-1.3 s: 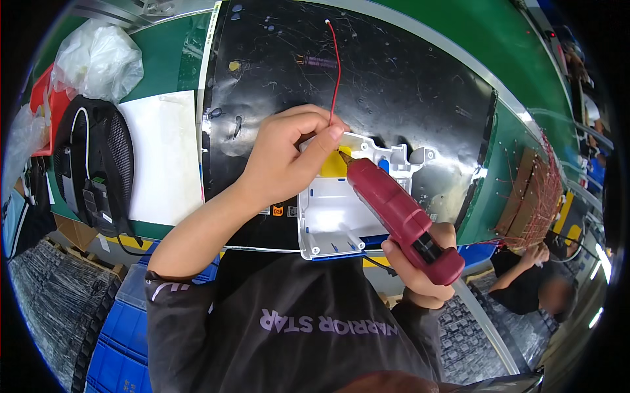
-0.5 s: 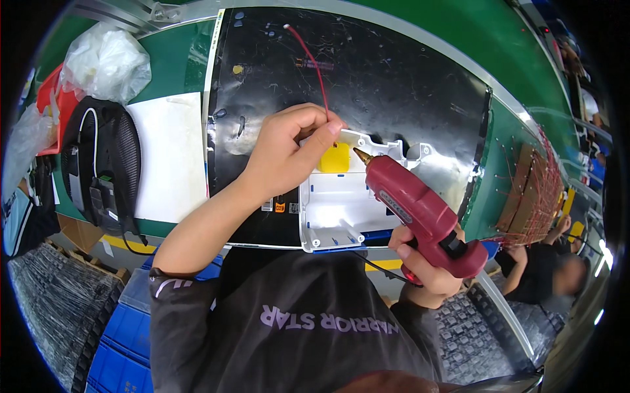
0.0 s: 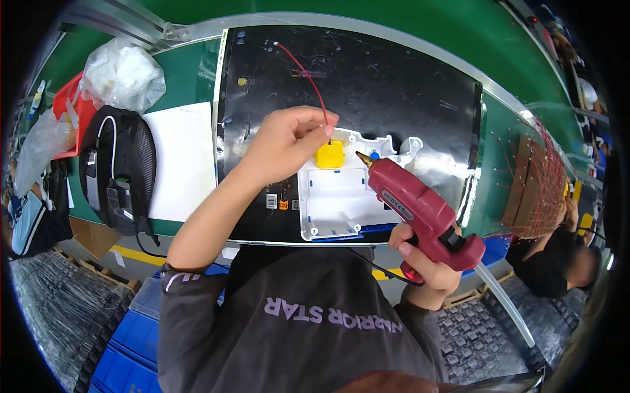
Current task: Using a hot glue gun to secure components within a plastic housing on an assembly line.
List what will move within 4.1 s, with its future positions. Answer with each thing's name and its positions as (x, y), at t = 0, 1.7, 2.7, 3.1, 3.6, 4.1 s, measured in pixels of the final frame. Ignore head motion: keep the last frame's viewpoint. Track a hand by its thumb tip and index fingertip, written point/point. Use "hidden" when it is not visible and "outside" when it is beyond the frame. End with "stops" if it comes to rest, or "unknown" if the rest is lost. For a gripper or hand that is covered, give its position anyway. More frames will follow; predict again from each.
pink hot glue gun: (419, 210) (448, 237) (461, 223) (470, 216) (460, 206) (456, 155)
white and blue plastic housing: (352, 187) (378, 216) (421, 172) (430, 0) outside outside
left hand: (327, 130)/(329, 126) (319, 166)/(325, 135) (317, 89)/(324, 59) outside outside (302, 116)/(304, 79)
right hand: (403, 248)/(411, 233) (430, 280)/(433, 248) (441, 261)/(447, 234) (448, 244)/(453, 228) (440, 233)/(444, 221) (436, 178)/(436, 169)

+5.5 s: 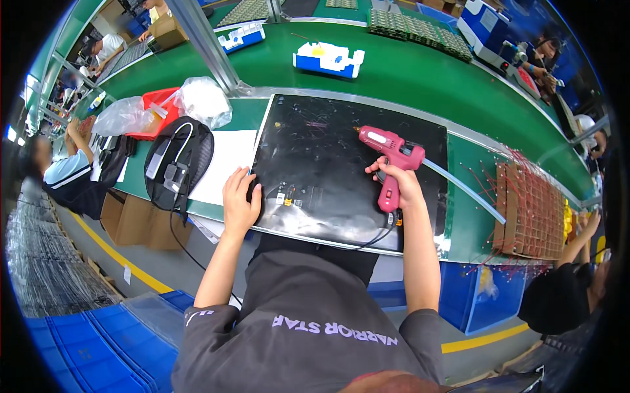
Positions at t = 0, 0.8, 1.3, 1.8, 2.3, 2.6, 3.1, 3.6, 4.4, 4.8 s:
left hand: (258, 186)/(253, 176) (317, 155)/(322, 140) (305, 154)/(313, 141) (315, 148)/(324, 135) (308, 151)/(316, 141) (313, 140)/(322, 127) (309, 147)/(321, 136) (307, 148)/(315, 138) (320, 134)/(326, 119) (310, 132)/(317, 117)

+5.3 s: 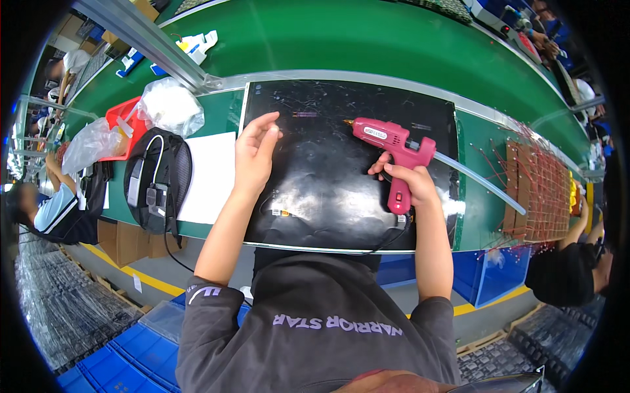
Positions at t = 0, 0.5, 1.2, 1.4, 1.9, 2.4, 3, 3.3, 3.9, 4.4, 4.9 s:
left hand: (278, 129)/(279, 116) (263, 144)/(274, 134) (280, 159)/(279, 147) (280, 164)/(275, 148) (278, 166)/(275, 152) (269, 213)/(264, 198) (237, 226)/(242, 221) (231, 257)/(233, 248) (236, 248)/(234, 246) (241, 240)/(235, 235) (235, 241)/(235, 233)

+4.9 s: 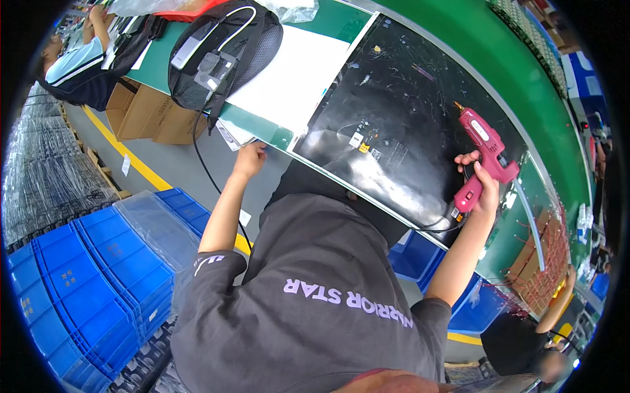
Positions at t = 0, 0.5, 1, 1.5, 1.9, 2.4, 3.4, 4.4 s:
pink hot glue gun: (487, 150) (483, 146) (478, 147) stops
left hand: (260, 156)/(264, 148) (294, 156)/(295, 145) (313, 160)/(318, 146) (321, 159)/(326, 145) (328, 156)/(330, 144) (326, 154)/(325, 147) (305, 151)/(305, 152) unknown
right hand: (476, 164)/(472, 153) (471, 161)/(467, 153) (465, 162)/(464, 154) stops

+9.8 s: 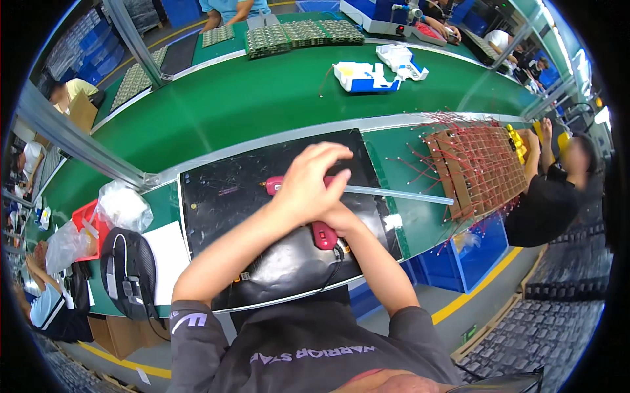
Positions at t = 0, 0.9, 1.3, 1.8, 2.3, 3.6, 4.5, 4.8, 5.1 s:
pink hot glue gun: (305, 195) (307, 193) (310, 193) (319, 185) (333, 178) (324, 205) (295, 246) (294, 250) (292, 250)
white and blue plastic housing: (365, 78) (346, 79) (300, 87) (227, 231) (232, 252) (244, 251) (239, 252) (233, 250) (231, 250)
left hand: (345, 175)/(347, 155) (332, 91)/(332, 82) (275, 123)/(269, 112) (221, 280)/(217, 272) (246, 294)/(244, 282) (246, 210)/(248, 205) (248, 224)/(251, 226) stops
right hand: (301, 211)/(297, 198) (300, 218)/(296, 210) (306, 215)/(301, 208) (314, 207)/(310, 200) (329, 200)/(324, 190) (328, 241)/(319, 227) (296, 274)/(297, 268) stops

